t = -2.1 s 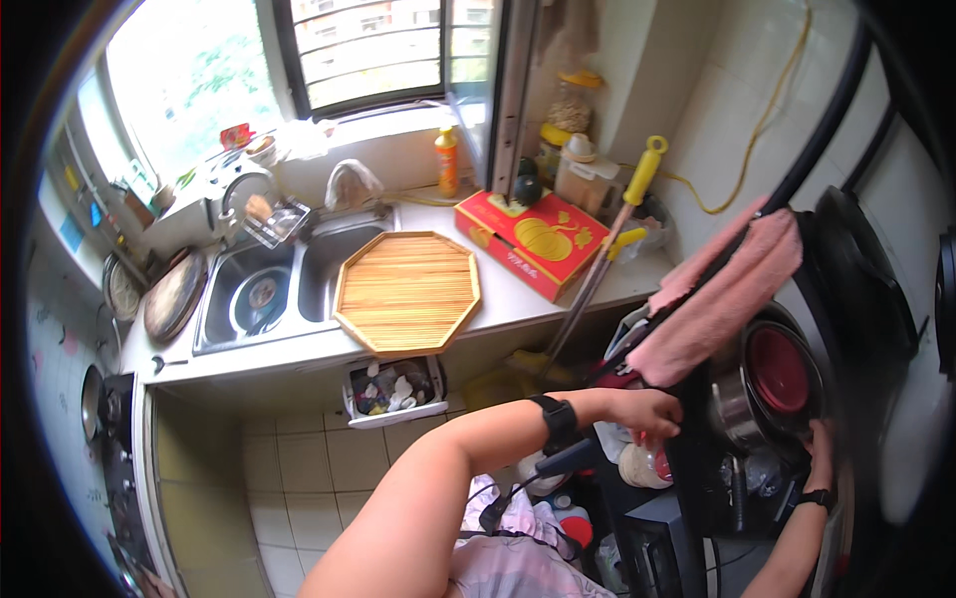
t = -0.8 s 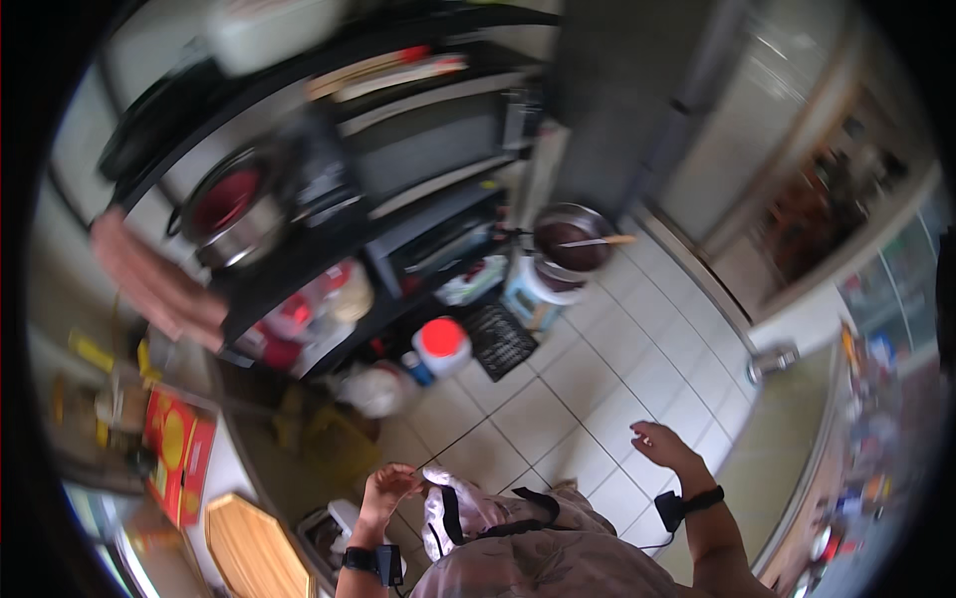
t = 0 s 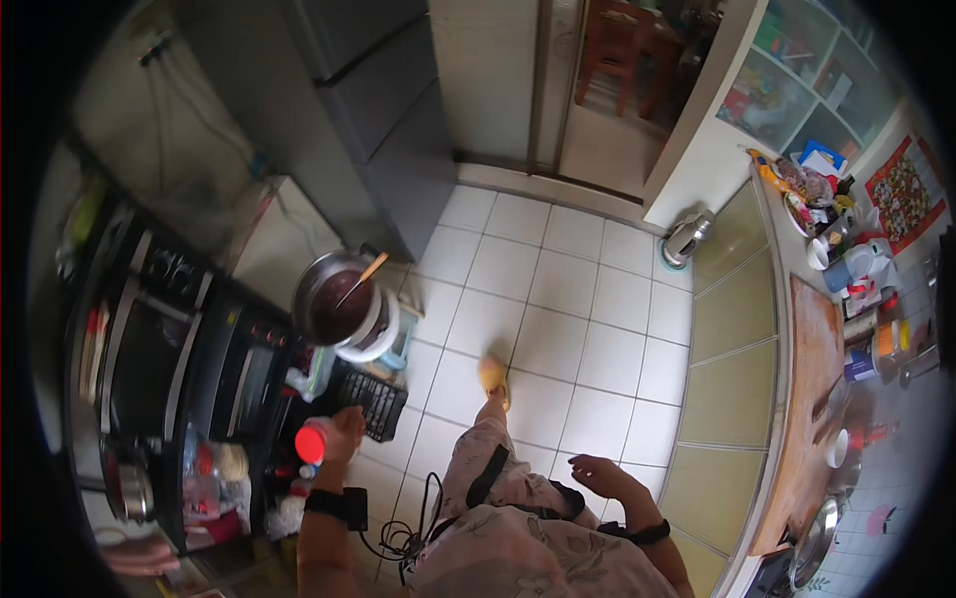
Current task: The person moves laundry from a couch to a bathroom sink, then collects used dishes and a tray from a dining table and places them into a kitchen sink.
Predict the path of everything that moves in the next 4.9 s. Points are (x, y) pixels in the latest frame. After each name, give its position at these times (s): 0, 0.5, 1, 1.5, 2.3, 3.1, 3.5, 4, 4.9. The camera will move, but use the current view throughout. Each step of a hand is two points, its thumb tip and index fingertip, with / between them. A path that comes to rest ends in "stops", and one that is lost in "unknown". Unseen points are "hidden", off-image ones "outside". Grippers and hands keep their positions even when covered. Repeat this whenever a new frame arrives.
left hand: (357, 411)/(362, 423) (544, 147)/(548, 143) (638, 78)/(640, 78) (625, 47)/(627, 47) (604, 8)/(605, 9) (626, 13)/(625, 12) (623, 17)/(618, 15) (606, 2)/(605, 7) outside
right hand: (574, 473)/(570, 462) (590, 230)/(593, 220) (632, 97)/(621, 112) (622, 65)/(618, 71) (677, 38)/(673, 39) (639, 27)/(639, 25) (631, 7)/(631, 9) (612, 20)/(614, 22) (612, 13)/(612, 16)

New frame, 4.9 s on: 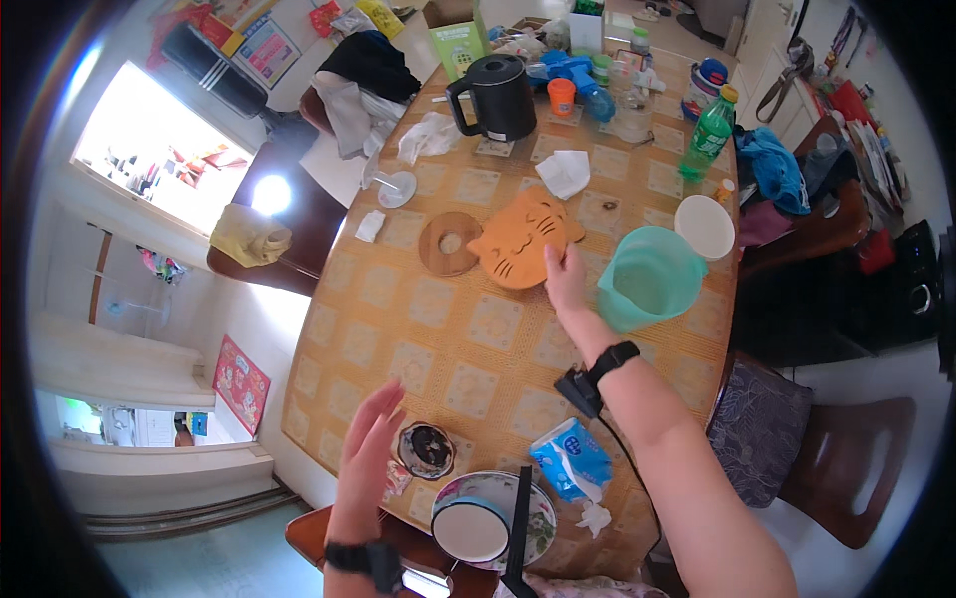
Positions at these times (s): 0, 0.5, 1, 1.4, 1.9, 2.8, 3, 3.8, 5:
orange cat-shaped trivet: (526, 241) (519, 201) stops
round wooden ring trivet: (450, 244) (445, 243) (448, 248) (533, 220) (542, 221) (546, 189) stops
white bowl: (704, 227) (704, 227) (704, 227) (704, 227) (704, 227) (704, 227) (704, 227) (717, 232) (642, 503)
left hand: (386, 420)/(391, 393) (368, 573)/(358, 558) (367, 573)/(358, 561) (367, 572)/(360, 562) (365, 571)/(359, 561) (358, 566)/(356, 558) (360, 563)/(357, 555) (361, 567)/(360, 561) (368, 555)/(363, 547)
right hand: (542, 249)/(550, 254) (466, 289)/(458, 253) (452, 274)/(444, 261) (520, 254)/(517, 230) (515, 270)/(508, 233) (724, 265)/(724, 249) (721, 250)/(723, 253) (727, 256)/(728, 240) (671, 496)/(668, 477)

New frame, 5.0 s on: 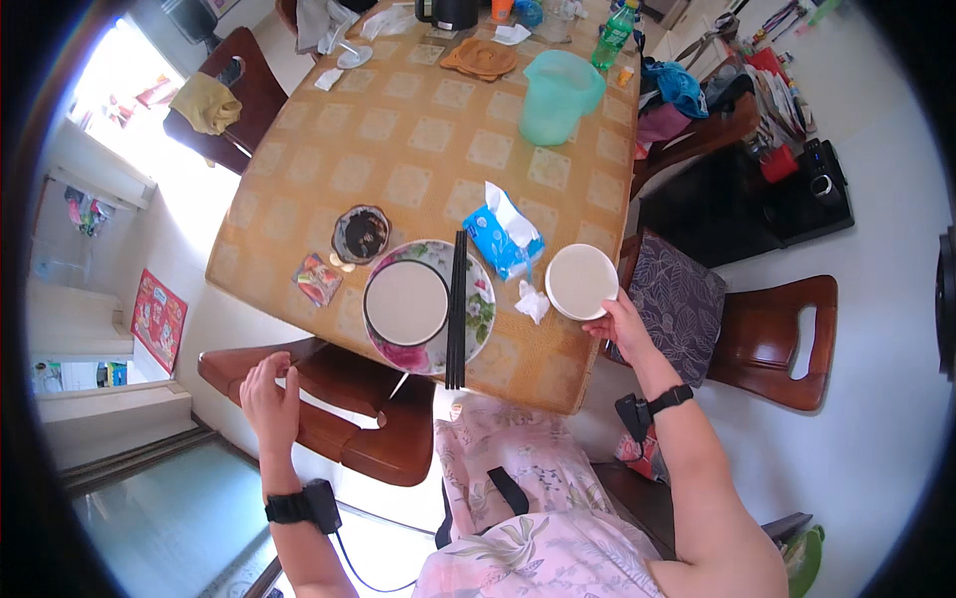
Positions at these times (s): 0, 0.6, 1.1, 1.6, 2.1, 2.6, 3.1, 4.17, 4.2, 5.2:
white bowl: (581, 281) (575, 267) (572, 253) stops
translucent green plastic pitcher: (559, 96) (559, 96) (559, 96) (554, 93) (551, 77) (502, 30) (481, 21) stops
blue-lidded water flask with strap: (622, 12) (622, 12) (622, 12) (622, 12) (622, 12) (622, 12) (622, 12) (622, 12) (622, 12) (669, 19)
left hand: (291, 372)/(285, 361) (291, 378)/(279, 352) (471, 472)/(461, 450) (580, 424)/(578, 419) (630, 342)/(620, 342) (641, 352)/(631, 352) (633, 341)/(623, 339) (595, 194)/(590, 185) (595, 190)/(591, 181) (566, 111)/(557, 105)
right hand: (606, 299)/(599, 287) (592, 273)/(582, 267) (638, 161)/(640, 183) (580, 86)/(588, 100) (574, 72)/(580, 80) (526, 21)/(527, 30) (503, 10)/(512, 19) (658, 6)/(647, 3) (658, 9)/(651, 5) (676, 16)/outside

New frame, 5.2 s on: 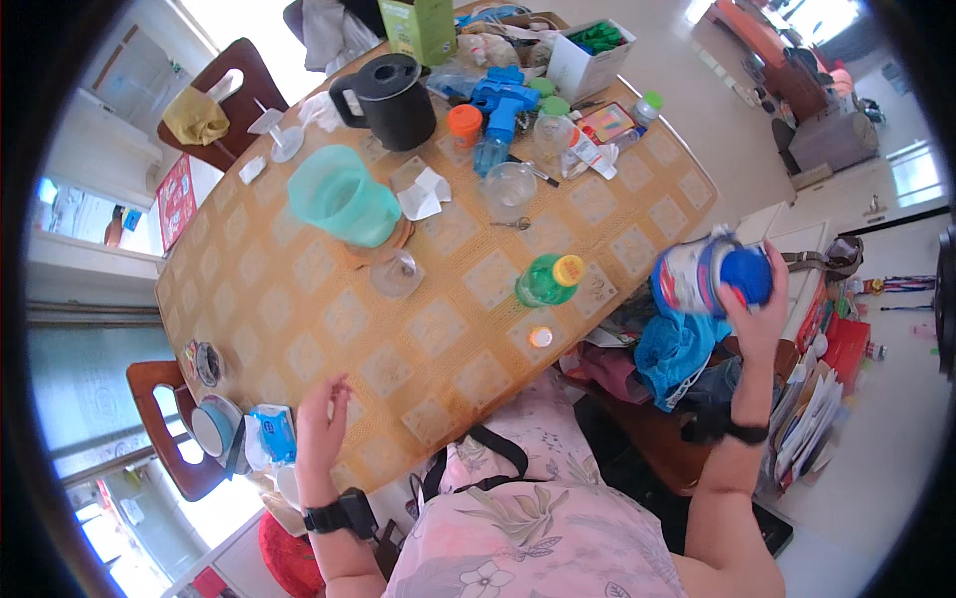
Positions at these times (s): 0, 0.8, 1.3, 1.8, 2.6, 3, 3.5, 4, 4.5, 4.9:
blue-lidded water flask with strap: (711, 277) (440, 371) (427, 376) (431, 361) stops
black electric kettle: (391, 102) (391, 102) (391, 102) (391, 102) (412, 121) (430, 86) (429, 93) (410, 89) outside (746, 442)
left hand: (341, 393)/(342, 378) (352, 370)/(354, 345) (281, 288)/(264, 254) (272, 239)/(256, 191) (313, 315)/(314, 291) (314, 312)/(315, 289) (321, 313)/(322, 289) (297, 336)/(301, 314) (323, 348)/(335, 320) (339, 331)/(410, 336)
right hand: (723, 285)/(765, 244) (430, 402)/(451, 337) (427, 418)/(445, 353) (360, 69)/(377, 62) (377, 103)/(367, 95) (401, 103)/(396, 104) (404, 118)/(419, 127) (386, 91)/(397, 102) (417, 41)/(433, 77) outside

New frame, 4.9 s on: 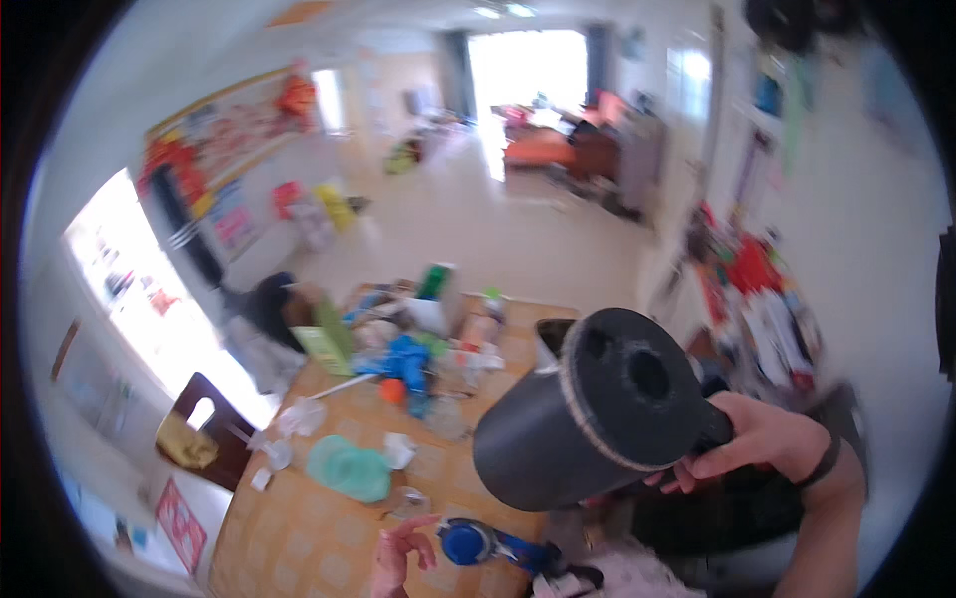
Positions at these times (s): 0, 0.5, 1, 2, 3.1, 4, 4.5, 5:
black electric kettle: (595, 411) (752, 464) (780, 476) (778, 498) (785, 492) (785, 492) (785, 492) hidden
left hand: (379, 536)/(426, 528) (505, 546)/(514, 544) (530, 535)/(536, 525) (531, 532)/(533, 527) (523, 526)/(526, 516) (520, 530)/(526, 515) (514, 523)/(516, 517) (413, 484)/(409, 478)
right hand: (686, 473)/(674, 468) (731, 530)/(735, 519) (753, 547)/(756, 542) (756, 534)/(754, 536) (687, 530)/(697, 526) (672, 519)/(671, 520) (593, 494)/(601, 503) outside/(435, 589)

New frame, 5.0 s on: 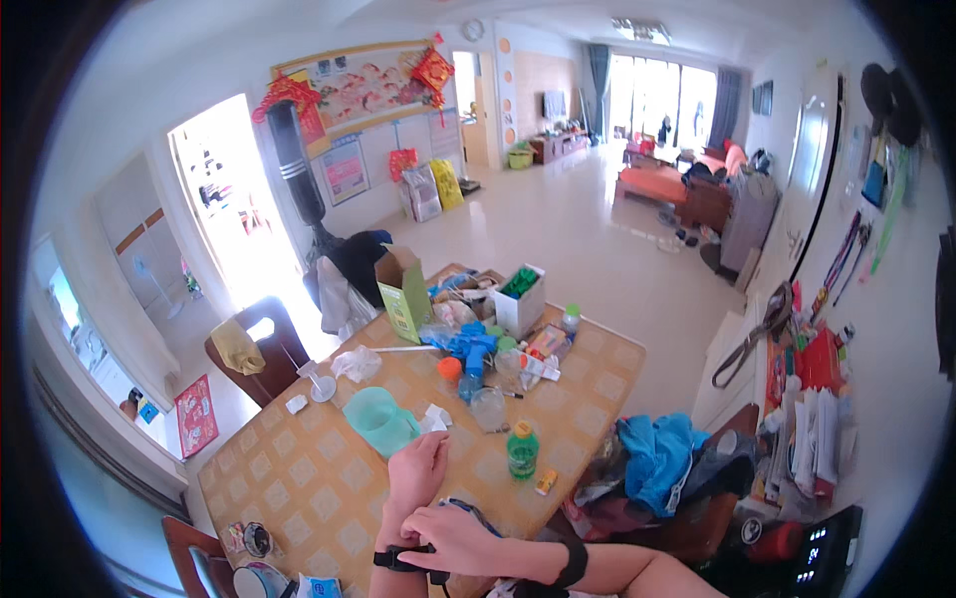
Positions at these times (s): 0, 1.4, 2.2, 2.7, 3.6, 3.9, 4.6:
green soda bottle with yellow cap: (521, 450) (521, 450) (521, 450) (521, 450) (521, 450) (521, 450) (542, 404)
left hand: (447, 447)/(446, 440) (413, 561)/(410, 547) (479, 551)/(435, 522) (492, 538)/(458, 500) (488, 539)/(459, 508) (490, 539)/(462, 507) (482, 542)/(456, 499)
right hand: (408, 557)/(416, 540) (510, 533)/(509, 519) (484, 546)/(458, 502) (499, 537)/(484, 481) (483, 531)/(459, 515) (489, 534)/(462, 521) (543, 390)/(552, 377)

